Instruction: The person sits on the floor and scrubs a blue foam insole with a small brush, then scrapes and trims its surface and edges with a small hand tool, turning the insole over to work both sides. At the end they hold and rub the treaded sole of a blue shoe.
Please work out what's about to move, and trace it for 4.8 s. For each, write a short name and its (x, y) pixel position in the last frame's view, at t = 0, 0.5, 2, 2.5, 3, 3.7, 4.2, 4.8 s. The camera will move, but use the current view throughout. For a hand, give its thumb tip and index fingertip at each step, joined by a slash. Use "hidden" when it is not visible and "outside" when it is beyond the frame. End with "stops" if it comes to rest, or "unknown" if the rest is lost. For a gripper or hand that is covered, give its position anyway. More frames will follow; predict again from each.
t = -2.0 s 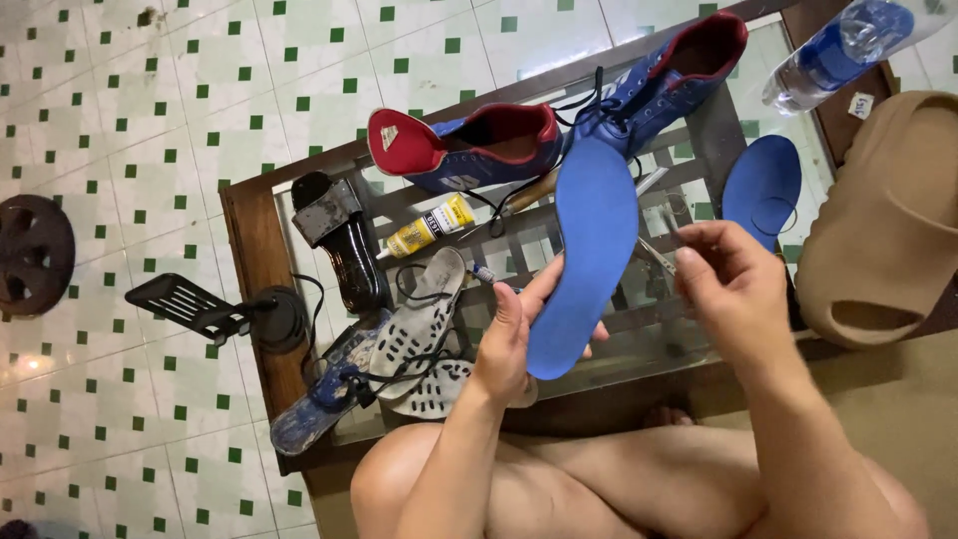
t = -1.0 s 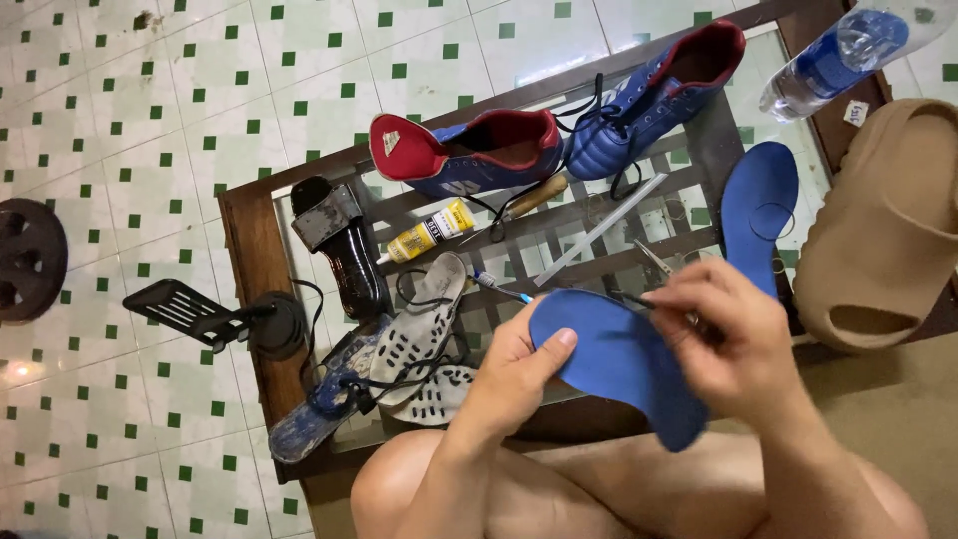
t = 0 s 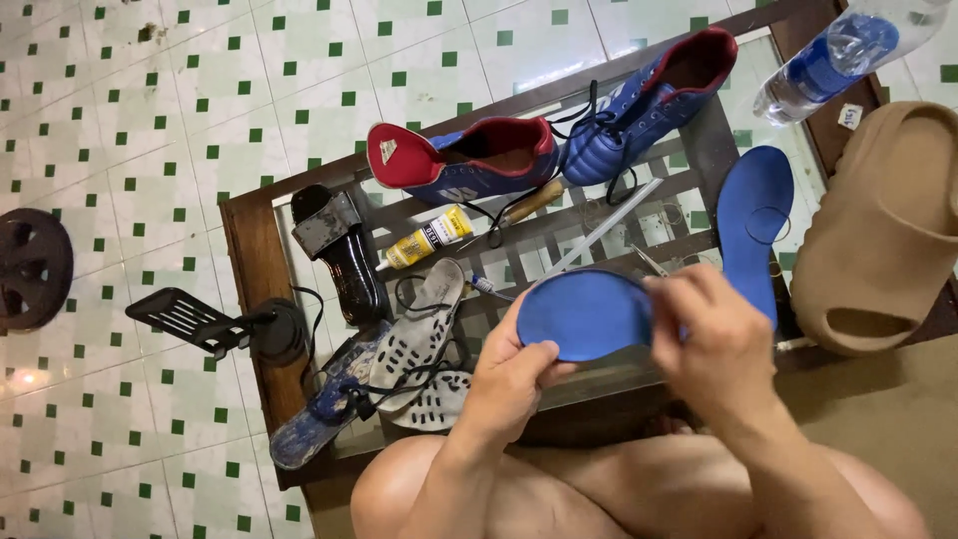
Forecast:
blue insole with red pads: (606, 313) (602, 288) (594, 332) (590, 327) stops
wooden-handled scraping blade: (671, 307) (707, 302) (628, 303) (591, 346) (616, 305) (612, 310) (595, 329) (583, 342)
left hand: (551, 347)/(557, 289) (567, 359)/(539, 276) (560, 386)/(595, 266) (554, 388)/(588, 261) (553, 382)/(588, 259) (554, 383)/(587, 258) (547, 381)/(584, 258) (547, 389)/(583, 260)
right hand: (652, 292)/(653, 288) (713, 263)/(704, 253) (640, 327)/(632, 303) (613, 353)/(605, 334) (629, 335)/(619, 307) (623, 331)/(617, 310) (612, 341)/(605, 323) (605, 354)/(595, 335)

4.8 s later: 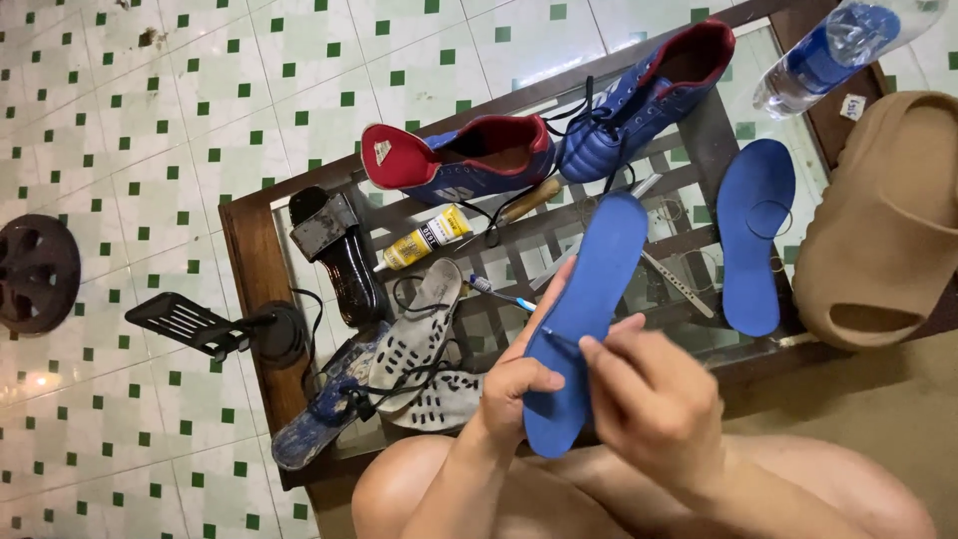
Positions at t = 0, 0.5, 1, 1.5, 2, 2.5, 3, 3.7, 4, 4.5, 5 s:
blue insole with red pads: (582, 325) (587, 328) (585, 324) (588, 330) (583, 326) (588, 328) (583, 328) (581, 330) (560, 328) (545, 319) (545, 322)
wooden-handled scraping blade: (578, 344) (604, 322) (591, 327) (608, 313) (582, 341) (603, 319) (572, 361) (611, 312) (617, 302) (570, 353) (582, 326)
left hand: (541, 392)/(578, 261) (546, 388)/(583, 259) (540, 387)/(578, 256) (547, 386)/(583, 258) (540, 392)/(584, 261) (547, 389)/(586, 260) (541, 394)/(585, 263) (543, 382)/(584, 260) (505, 332)/(566, 256) (480, 318)/(544, 251) (471, 316)/(551, 255)
right hand: (601, 356)/(590, 337) (616, 336)/(609, 318) (610, 340)/(599, 321) (620, 330)/(615, 309) (600, 346)/(595, 330) (610, 337)/(608, 317) (599, 364)/(588, 345) (620, 334)/(612, 311) (629, 321)/(619, 301) (613, 350)/(583, 333) (626, 326)/(596, 315)

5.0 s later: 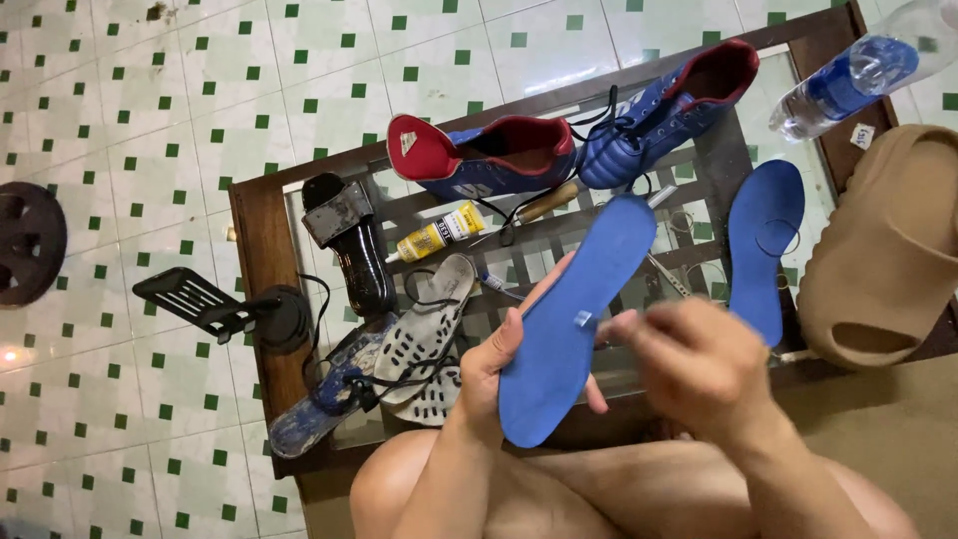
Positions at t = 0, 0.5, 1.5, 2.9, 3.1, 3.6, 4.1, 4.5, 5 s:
blue insole with red pads: (572, 320) (568, 321) (585, 327) (588, 328) (591, 326) (588, 322) (585, 323) (591, 324) (588, 338)
wooden-handled scraping blade: (605, 326) (612, 311) (617, 310) (608, 318) (602, 323) (604, 321) (587, 339) (609, 317) (661, 254)
left hand: (502, 309)/(577, 256) (504, 304)/(574, 252) (518, 315)/(596, 260) (525, 316)/(598, 262) (525, 319)/(599, 259) (525, 311)/(592, 256) (525, 311)/(595, 257) (525, 316)/(599, 260) (523, 319)/(604, 272)
right hand: (649, 329)/(620, 317) (653, 325)/(623, 307) (653, 324)/(628, 304) (636, 340)/(619, 311) (629, 343)/(613, 322) (636, 340)/(616, 317) (613, 352)/(606, 326) (653, 335)/(629, 306) (695, 286)/(680, 257)

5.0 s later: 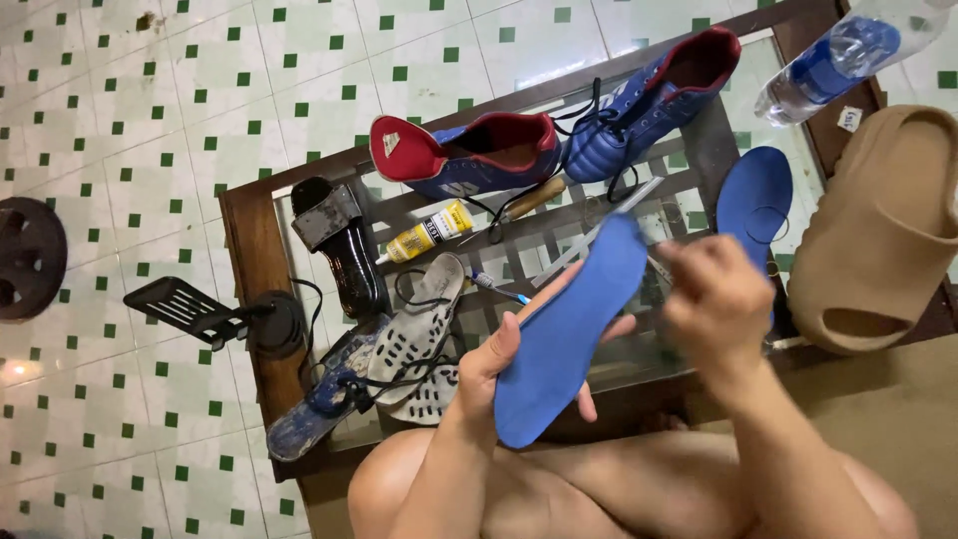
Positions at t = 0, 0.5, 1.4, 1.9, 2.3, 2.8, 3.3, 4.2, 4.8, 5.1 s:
blue insole with red pads: (570, 331) (486, 288) (452, 356) (465, 357) (513, 350) (562, 332) (652, 301) (553, 341) (527, 309) (529, 304)
wooden-handled scraping blade: (650, 244) (653, 258) (658, 280) stops
blue and white toothbrush: (516, 296) (516, 296) (556, 385) (547, 337) (604, 312) (684, 225) (734, 216) (659, 240) (647, 269) (622, 270)
left hand: (501, 315)/(586, 264) (434, 286)/(508, 254) (373, 334)/(480, 293) (385, 330)/(492, 302) (439, 314)/(542, 297) (501, 313)/(583, 261) (642, 367)/(607, 275) (558, 308)/(598, 292) (514, 246)/(583, 254) (508, 247)/(563, 233)
right hand: (682, 275)/(665, 246) (634, 281)/(616, 264) (592, 394)/(582, 388) (598, 348)/(591, 344) (640, 315)/(631, 304) (685, 249)/(670, 261) (695, 256)/(685, 264) (667, 271)/(669, 280) (665, 285)/(661, 269) (647, 300)/(639, 281)

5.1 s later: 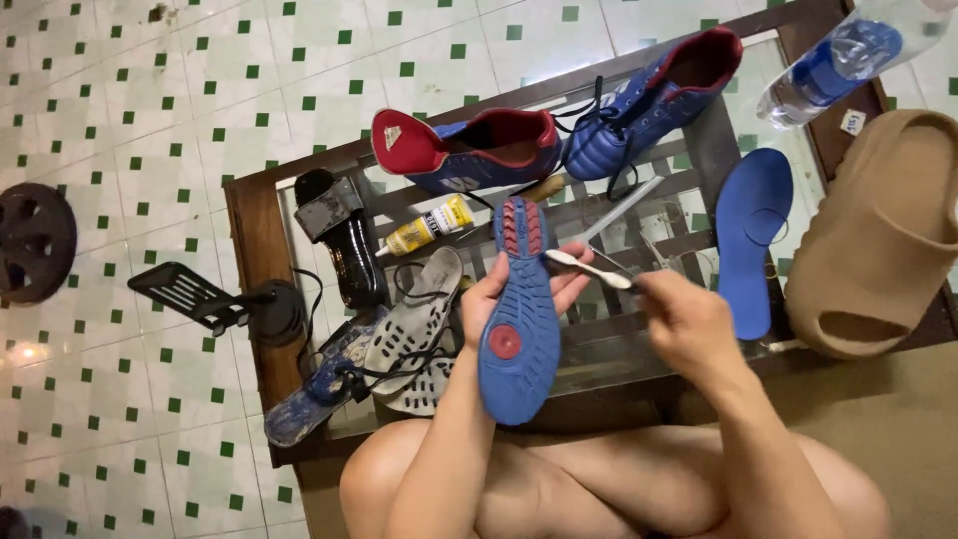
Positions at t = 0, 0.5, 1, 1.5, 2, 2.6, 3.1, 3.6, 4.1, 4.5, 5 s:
blue insole with red pads: (519, 310) (519, 305) (518, 308) (484, 301) (458, 322) (327, 332) (357, 328) (511, 293) (538, 283) (551, 279) (548, 279)
wooden-handled scraping blade: (655, 288) (655, 288) (655, 288) (655, 288) (637, 280) (655, 294) (618, 271) (605, 269) (576, 288) (596, 291) (586, 280)
blue and white toothbrush: (614, 279) (570, 357) (610, 295) (579, 305) (568, 304) stops
wooden-handled awl: (539, 190) (539, 190) (539, 190) (539, 190) (539, 190) (506, 202) (544, 199) stops
left hand: (499, 251)/(557, 238) (503, 249)/(571, 245) (497, 245)/(576, 243) (446, 247)/(505, 211) (406, 261)/(468, 238) (255, 293)/(318, 255) (298, 282)/(371, 264) (467, 247)/(533, 231) (503, 251)/(572, 258) (519, 266)/(567, 257) (545, 284)/(562, 261)
right hand: (640, 309)/(633, 289) (639, 347)/(608, 328) (650, 318)/(622, 297) (613, 326)/(604, 309) (646, 270)/(652, 265) (521, 215)/(505, 202) (629, 285)/(648, 263) (627, 290)/(617, 266) (618, 309)/(592, 287) (612, 314)/(609, 296) (609, 316)/(593, 286)

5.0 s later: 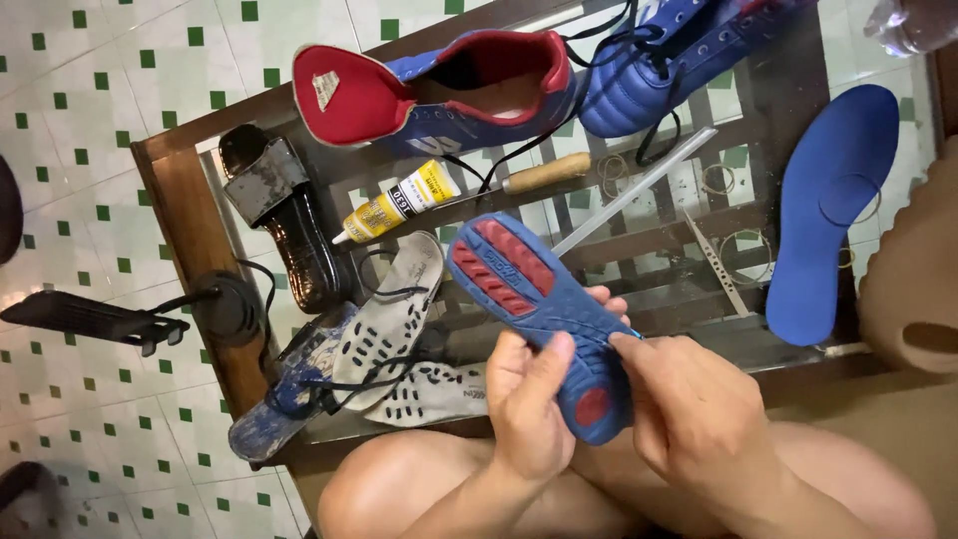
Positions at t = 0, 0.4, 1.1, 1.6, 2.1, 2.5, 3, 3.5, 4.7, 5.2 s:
wooden-handled scraping blade: (611, 343) (619, 333) (612, 329) (607, 328) (603, 335) (601, 334) (599, 335) (615, 316) (602, 325) (599, 329)
left hand: (550, 332)/(575, 289) (565, 338)/(565, 287) (563, 338)/(561, 288) (563, 337)/(561, 286) (562, 337)/(560, 286) (558, 331)/(559, 283) (558, 332)/(559, 283) (559, 330)/(563, 283) stops
right hand: (638, 369)/(619, 335) (642, 356)/(626, 325) (628, 354)/(619, 319) (627, 354)/(615, 318) (621, 354)/(614, 325) (624, 357)/(610, 322) (621, 355)/(611, 324) (631, 331)/(622, 313) (622, 350)/(608, 309) (622, 351)/(608, 317)

